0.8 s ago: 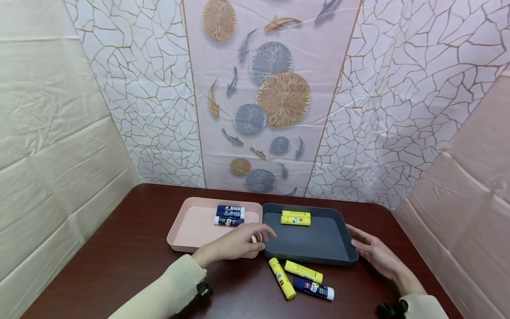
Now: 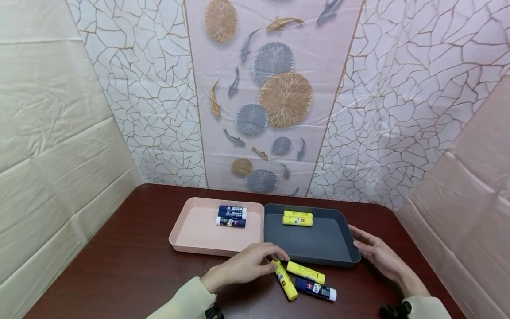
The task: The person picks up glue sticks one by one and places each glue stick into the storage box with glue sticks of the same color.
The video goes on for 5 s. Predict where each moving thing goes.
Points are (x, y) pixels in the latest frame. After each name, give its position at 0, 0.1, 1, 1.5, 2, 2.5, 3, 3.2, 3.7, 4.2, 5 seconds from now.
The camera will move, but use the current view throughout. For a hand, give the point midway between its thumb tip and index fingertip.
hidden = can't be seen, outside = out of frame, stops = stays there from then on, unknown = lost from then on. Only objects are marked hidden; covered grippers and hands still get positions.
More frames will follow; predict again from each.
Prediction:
yellow glue stick: (285, 280) (285, 280) (282, 284) (279, 286) (279, 287) (278, 285) (280, 281) (281, 279) (283, 270) (287, 253) (294, 235)
left hand: (288, 261) (289, 263) (287, 281) (284, 284) (284, 286) (283, 284) (286, 279) (287, 276) (287, 268) (291, 251) (299, 234)

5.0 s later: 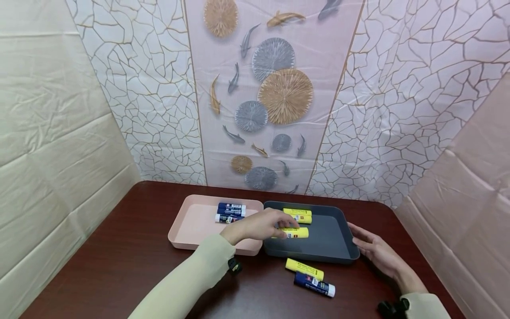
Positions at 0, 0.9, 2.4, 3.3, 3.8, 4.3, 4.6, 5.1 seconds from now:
yellow glue stick: (293, 233) (301, 220) (299, 223) stops
left hand: (298, 232) (307, 219) (307, 222) (304, 222) (312, 220) (316, 228) (316, 235) (315, 248)

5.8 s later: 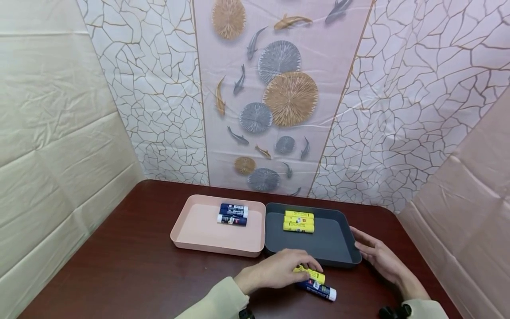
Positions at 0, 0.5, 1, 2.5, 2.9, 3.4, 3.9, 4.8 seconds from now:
dark blue glue stick with white end: (316, 289) (317, 290) (318, 293) (312, 294) (306, 281) (296, 268) (277, 248) (241, 225)
left hand: (321, 272) (323, 292) (322, 291) (315, 291) (310, 280) (300, 266) (281, 246) (246, 224)

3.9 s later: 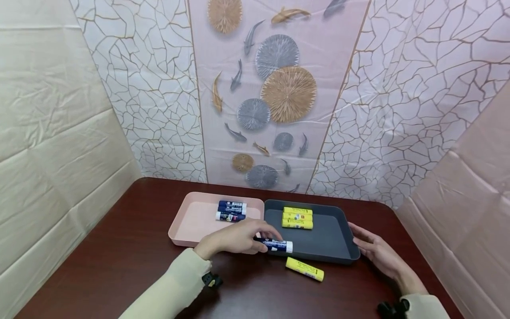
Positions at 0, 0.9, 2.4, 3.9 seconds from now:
dark blue glue stick with white end: (276, 245) (240, 222) (232, 222) (229, 228)
left hand: (280, 243) (244, 222) (235, 221) (240, 219)

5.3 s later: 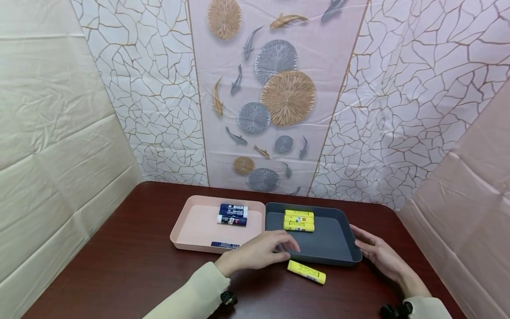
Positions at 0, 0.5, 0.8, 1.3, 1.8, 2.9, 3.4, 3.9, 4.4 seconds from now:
yellow glue stick: (307, 272) (307, 272) (307, 272) (307, 274) (307, 283) (306, 284) (305, 266) (304, 242) (306, 229)
left hand: (299, 252) (310, 265) (314, 273) (312, 279) (310, 280) (309, 281) (307, 264) (307, 241) (309, 227)

